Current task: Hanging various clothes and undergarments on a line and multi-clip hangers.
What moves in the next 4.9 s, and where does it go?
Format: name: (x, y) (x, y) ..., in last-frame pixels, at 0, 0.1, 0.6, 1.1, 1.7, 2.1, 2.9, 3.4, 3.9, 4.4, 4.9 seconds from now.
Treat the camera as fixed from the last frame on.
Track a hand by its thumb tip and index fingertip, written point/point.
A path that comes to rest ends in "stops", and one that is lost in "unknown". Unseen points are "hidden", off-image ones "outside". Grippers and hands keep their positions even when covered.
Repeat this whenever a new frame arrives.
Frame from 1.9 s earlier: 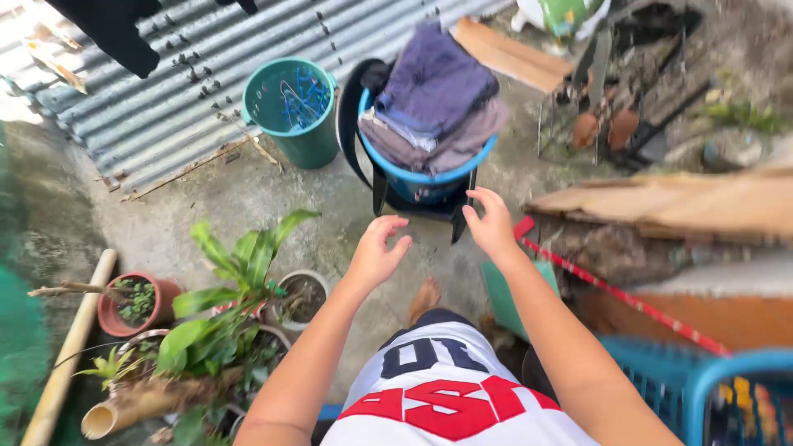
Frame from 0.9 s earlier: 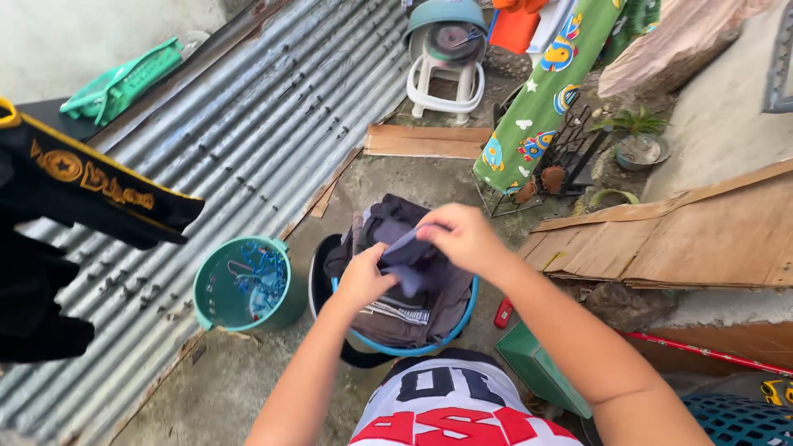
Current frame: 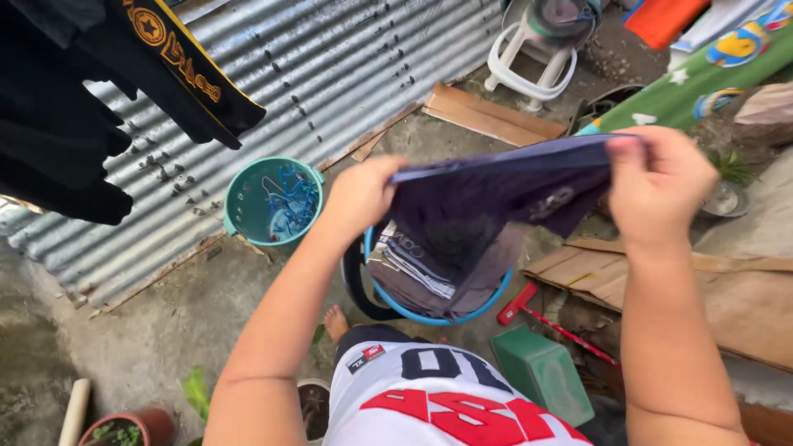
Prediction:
dark purple boxer briefs: (496, 192) (515, 176) (429, 208) (470, 143) (483, 53) outside outside outside outside outside outside
left hand: (392, 183)/(406, 163) (372, 154)/(385, 124) (354, 135)/(357, 120) (382, 35)/(390, 32) outside outside outside outside outside outside outside
right hand: (622, 137)/(623, 141) (627, 159)/(632, 155) (572, 204)/(566, 207) (594, 163)/(601, 158) (578, 4)/(579, 9) outside outside unknown

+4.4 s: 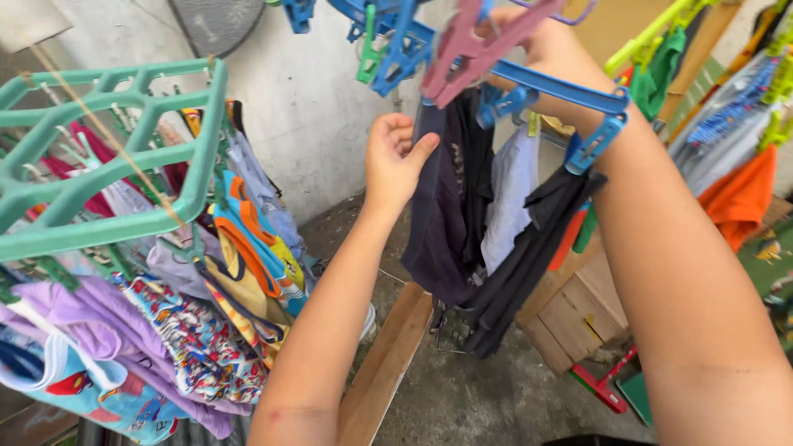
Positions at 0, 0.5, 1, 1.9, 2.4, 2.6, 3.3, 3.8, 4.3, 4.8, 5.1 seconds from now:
black Calvin Klein boxer briefs: outside outside outside outside (553, 426) (513, 382) (432, 368) (442, 259) (472, 298) (484, 266) (362, 289)
blue multi-clip hanger: (452, 43) hidden hidden hidden hidden hidden (432, 96) (477, 81) (487, 79) (486, 89) hidden
left hand: (435, 142)/(412, 126) (561, 425)/(556, 414) outside outside outside outside/(372, 429) (380, 317)/(385, 277) (444, 186)/(450, 173) (489, 174)/(492, 162) (518, 187)/(497, 167) (521, 323)/(504, 303)
right hand: (480, 88)/(474, 62) outside outside outside outside (726, 399)/(737, 379) (375, 290)/(375, 276) (510, 94)/(504, 100) (543, 105)/(515, 101) (539, 153)/(518, 132) (552, 421)/(566, 385)

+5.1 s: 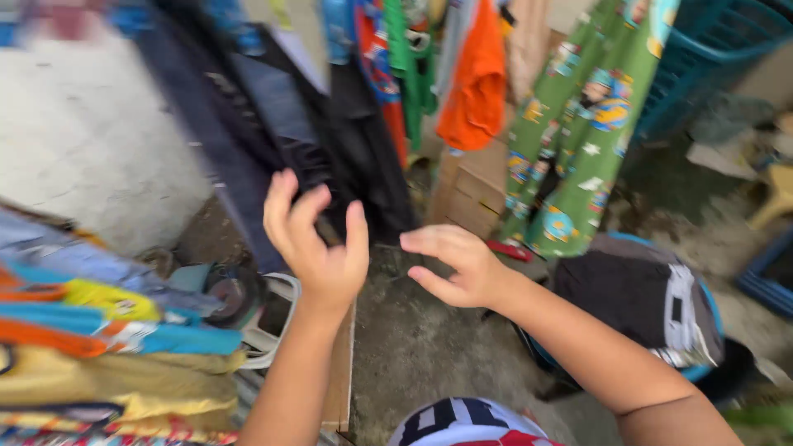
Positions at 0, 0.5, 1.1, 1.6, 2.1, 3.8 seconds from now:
black Puma boxer briefs: (626, 297) (609, 296) (640, 280) (576, 314) (473, 326) (130, 315)
left hand: (358, 202)/(328, 189) (546, 325)/(547, 315) (622, 308)/(626, 270) (529, 303)/(510, 285) (354, 373)/(354, 340) (123, 110)/(144, 109)
right hand: (417, 266)/(413, 233) (630, 324)/(647, 311) (643, 317)/(632, 300) (582, 315)/(569, 295) (536, 224)/(524, 214) outside

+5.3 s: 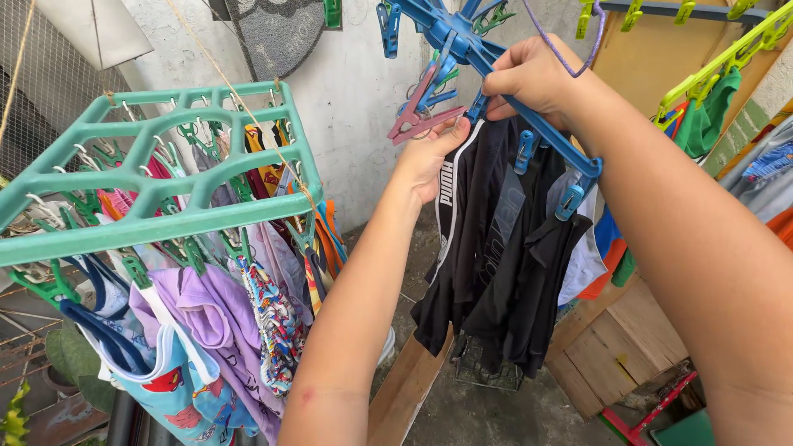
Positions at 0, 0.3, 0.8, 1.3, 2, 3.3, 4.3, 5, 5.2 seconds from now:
black Puma boxer briefs: (458, 229) (465, 246) (454, 249) (442, 268) (410, 254) (440, 237) hidden hidden hidden
blue multi-clip hanger: (458, 37) (465, 42) (461, 42) (447, 34) (447, 34) (464, 56) hidden hidden hidden
left hand: (465, 123)/(466, 120) (477, 124)/(480, 116) (479, 141)/(484, 122) (455, 168)/(448, 160) (405, 133)/(406, 126) (452, 135)/(430, 121) outside outside outside
right hand: (483, 87)/(491, 83) (492, 90)/(500, 87) (606, 123)/(577, 124) (504, 287)/(522, 270) (460, 70)/(417, 68) (471, 100)/(439, 96) outside outside outside

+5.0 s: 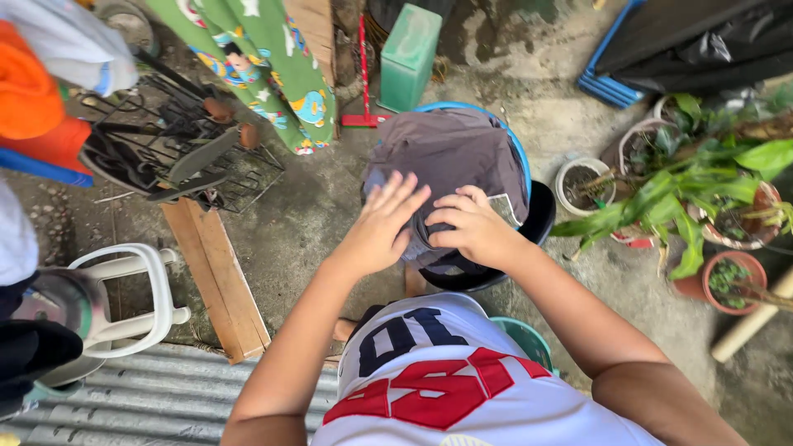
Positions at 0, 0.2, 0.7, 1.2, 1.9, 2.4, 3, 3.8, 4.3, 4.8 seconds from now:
grey patterned boxer briefs: (428, 235) (407, 229) (309, 207) (227, 307) (20, 413) outside outside (102, 350) stops
left hand: (407, 232)/(425, 193) (394, 240)/(381, 230) (279, 304)/(260, 289) outside outside unknown
right hand: (453, 236)/(436, 238) (425, 205)/(423, 194) (312, 234)/(322, 239) (118, 317)/(91, 300) unknown

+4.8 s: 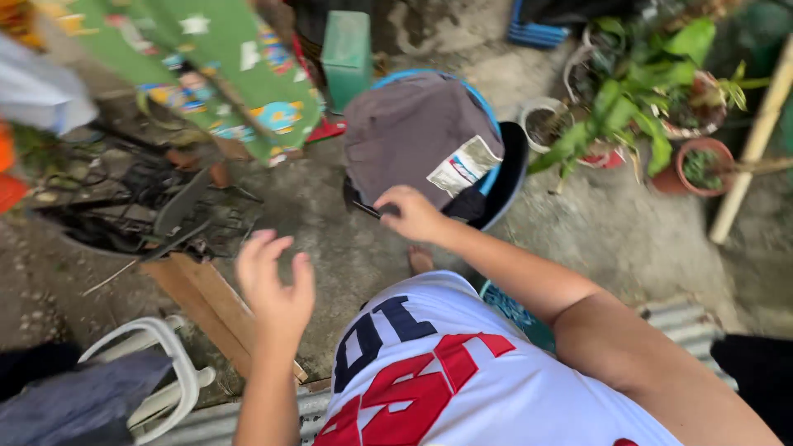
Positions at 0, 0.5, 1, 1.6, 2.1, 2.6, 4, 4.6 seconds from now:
brown T-shirt with chest print: (415, 136) (414, 148) (400, 160) (424, 151) (463, 146) (506, 93) outside outside
left hand: (301, 257)/(287, 242) (417, 222)/(406, 192) (393, 190)/(389, 184) (423, 180)/(392, 177) (476, 169)/(455, 164) (498, 163)/(484, 170) outside outside
right hand: (384, 221)/(378, 206) (448, 187)/(442, 179) (454, 240)/(434, 239) (530, 160)/(505, 140) (477, 157)/(437, 155) (466, 37)/(437, 53) unknown

